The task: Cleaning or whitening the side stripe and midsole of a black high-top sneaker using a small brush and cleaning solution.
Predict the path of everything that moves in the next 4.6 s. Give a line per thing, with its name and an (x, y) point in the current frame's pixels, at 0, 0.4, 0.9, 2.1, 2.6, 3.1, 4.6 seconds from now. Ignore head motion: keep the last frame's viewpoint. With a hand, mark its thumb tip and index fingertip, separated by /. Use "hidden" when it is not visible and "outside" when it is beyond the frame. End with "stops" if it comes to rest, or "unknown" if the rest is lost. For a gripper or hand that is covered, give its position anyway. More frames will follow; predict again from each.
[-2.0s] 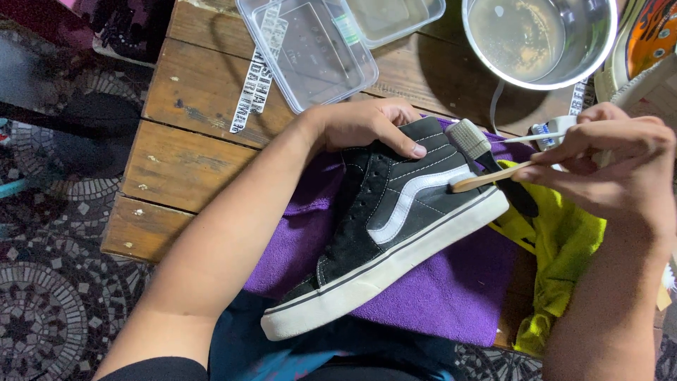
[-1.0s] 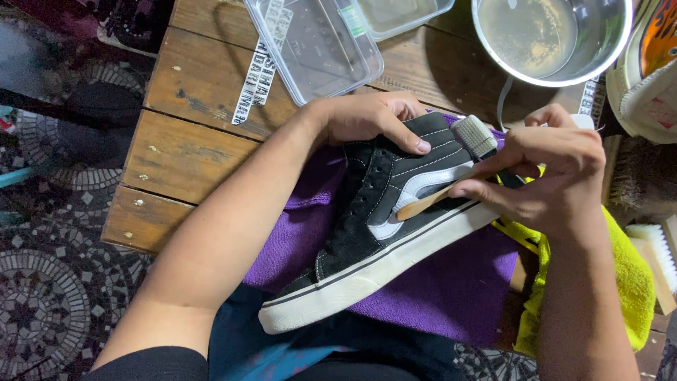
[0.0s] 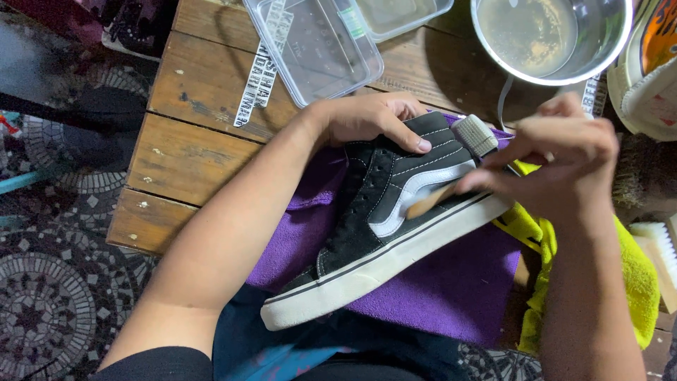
wooden toothbrush: (465, 183) (489, 161) (458, 192) (467, 182) (493, 164) (499, 171) (526, 140)
right hand: (455, 190)/(497, 170) (476, 167)/(522, 157) (450, 197)/(487, 173) (454, 183)/(495, 167) (486, 164)/(535, 160) (495, 170)/(533, 161) (517, 136)/(569, 134)

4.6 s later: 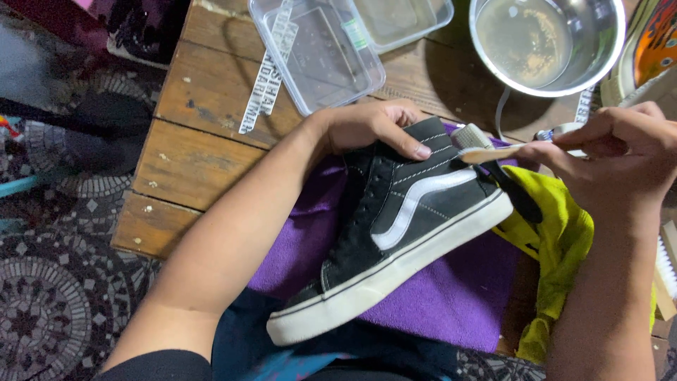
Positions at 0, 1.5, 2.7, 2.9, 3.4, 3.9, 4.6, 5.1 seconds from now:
black high-top sneaker with white stripe: (390, 231) (393, 229) (390, 228) (389, 230) (389, 228) (386, 226) (408, 216) (428, 213)
wooden toothbrush: (524, 150) (524, 147) (487, 164) (462, 179) (478, 174) (574, 259) (534, 242) (534, 242)
black-handled brush with white rubber head: (498, 174) (498, 174) (498, 174) (498, 174) (498, 174) (498, 174) (530, 190) (562, 160)
left hand: (425, 158)/(433, 164) (426, 157)/(430, 160) (426, 154)/(440, 160) (428, 155)/(432, 162) (428, 155)/(441, 162) (417, 149)/(405, 155) (437, 123)/(407, 132) (458, 111)/(426, 132)
right hand: (515, 147)/(565, 145) (511, 141)/(560, 154) (481, 146)/(526, 155) (453, 166)/(499, 175) (475, 152)/(525, 173) (521, 190)/(557, 196) (505, 192)/(521, 176) (539, 162)/(536, 157)

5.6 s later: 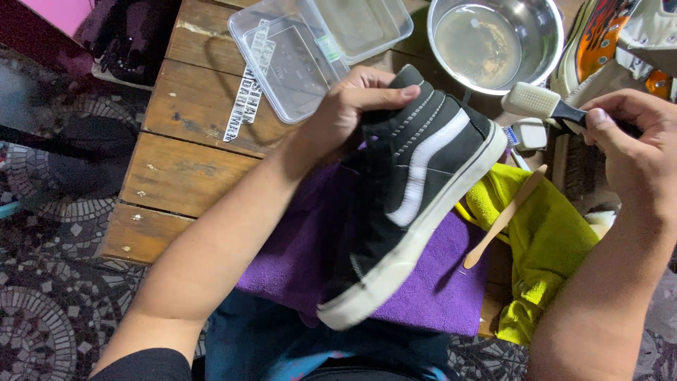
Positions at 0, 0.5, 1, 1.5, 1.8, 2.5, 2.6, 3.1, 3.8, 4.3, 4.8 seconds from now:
black high-top sneaker with white stripe: (400, 197) (413, 204) (408, 204) (402, 200) (400, 202) (408, 198) (408, 199) (406, 199) (426, 208) (415, 208) (422, 205)
black-handled brush with white rubber head: (569, 112) (594, 92) (429, 133) (368, 109) (348, 136) (370, 189) (405, 150) (412, 156) (498, 171) (379, 172) (419, 127)
left hand: (416, 92)/(390, 114) (417, 98)/(403, 127) (398, 136)/(382, 139) (398, 126)/(415, 129) (397, 134)/(402, 138) (409, 130)/(398, 139) (408, 129)/(388, 132) (409, 124)/(395, 141) (410, 154)/(407, 159) (411, 153)/(414, 170) (414, 143)/(407, 146)
right hand: (588, 112)/(581, 115) (596, 112)/(592, 101) (476, 119)/(493, 155) (366, 148)/(437, 121) (365, 197)/(417, 160) (366, 218)/(458, 197) (398, 164)/(502, 156) (471, 222)/(482, 170) (565, 144)/(540, 145) (434, 171)/(435, 121) (466, 91)/(478, 56)

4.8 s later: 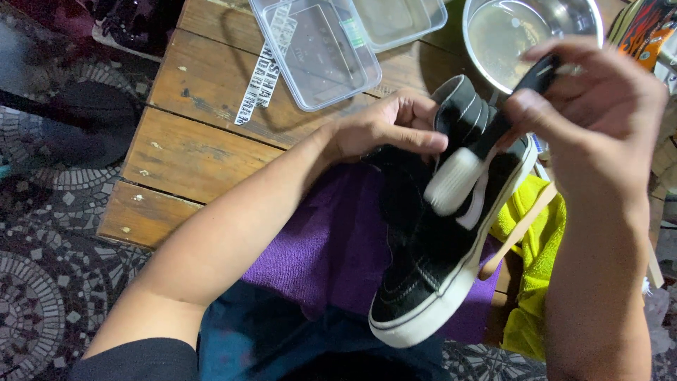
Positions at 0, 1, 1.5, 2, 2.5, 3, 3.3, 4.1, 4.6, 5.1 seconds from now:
black-handled brush with white rubber head: (489, 138) (527, 96) (544, 106) (542, 169) (527, 128) (537, 129) (547, 113) (540, 84) (524, 151) (454, 204)
left hand: (443, 146)/(434, 147) (448, 150)/(445, 150) (441, 146)/(453, 140) (439, 141)/(423, 145) (451, 129)/(450, 123) (454, 137)/(462, 120) (452, 132)/(465, 109) (450, 127)/(476, 100) (447, 135)/(454, 137) (450, 137)/(405, 148)
right hand: (510, 96)/(526, 58) (571, 46)/(581, 16) (607, 98)/(591, 47) (502, 166)/(534, 175) (506, 110)/(538, 111) (536, 81)/(563, 111) (575, 58)/(578, 102) (518, 1)/(553, 44) (493, 62)/(569, 118) (403, 150)/(470, 179)

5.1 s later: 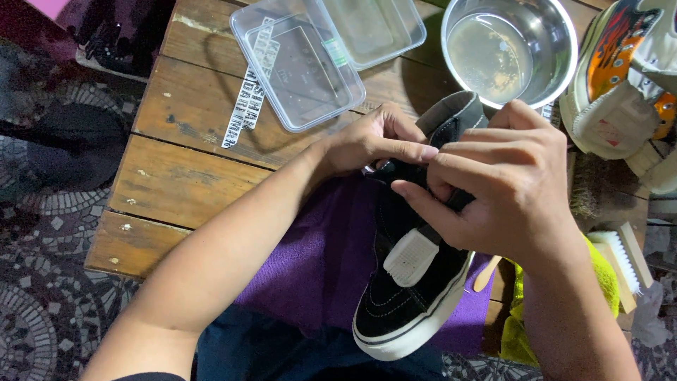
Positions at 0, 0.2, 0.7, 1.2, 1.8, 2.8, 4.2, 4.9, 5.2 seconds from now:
black-handled brush with white rubber head: (440, 224) (478, 180) (498, 186) (457, 229) (509, 177) (487, 173) (521, 120) (526, 128) (515, 116)
left hand: (434, 155)/(391, 166) (436, 155)/(379, 150) (436, 154)/(378, 148) (437, 156)/(380, 149) (438, 150)/(380, 150) (439, 148)/(383, 148) (441, 147)/(386, 156) (435, 146)/(439, 158) (433, 146)/(438, 151)
right hand: (387, 172)/(454, 199) (440, 118)/(504, 163) (469, 121)/(539, 172) (397, 189)/(472, 209) (495, 101)/(551, 161) (461, 106)/(517, 155) (540, 37)/(558, 95) (505, 122)/(526, 126) (489, 110)/(526, 107)

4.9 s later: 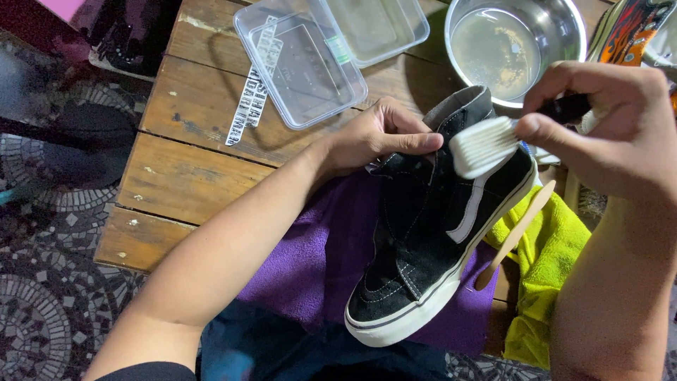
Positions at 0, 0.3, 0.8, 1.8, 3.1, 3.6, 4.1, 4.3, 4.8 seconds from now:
black high-top sneaker with white stripe: (432, 220) (432, 219) (434, 220) (432, 219) (444, 228) (414, 205) (411, 198) stops
black-handled brush with white rubber head: (529, 125) (519, 112) (529, 111) (538, 98) (668, 85) (563, 197) (424, 208) (426, 204) (506, 138)
left hand: (436, 143)/(440, 155) (434, 143)/(440, 148) (437, 143)/(441, 156) (436, 139)/(440, 154) (451, 235)/(459, 214) (454, 180)/(446, 164) (461, 140)/(441, 149) (446, 119)/(423, 154) (445, 115)/(428, 150)
right hand: (507, 118)/(529, 123) (491, 107)/(530, 103) (506, 112)/(545, 103) (513, 92)/(563, 93) (669, 80)/outside (607, 184)/(594, 167) (431, 191)/(432, 190) (431, 189)/(446, 184) (540, 102)/(551, 107)

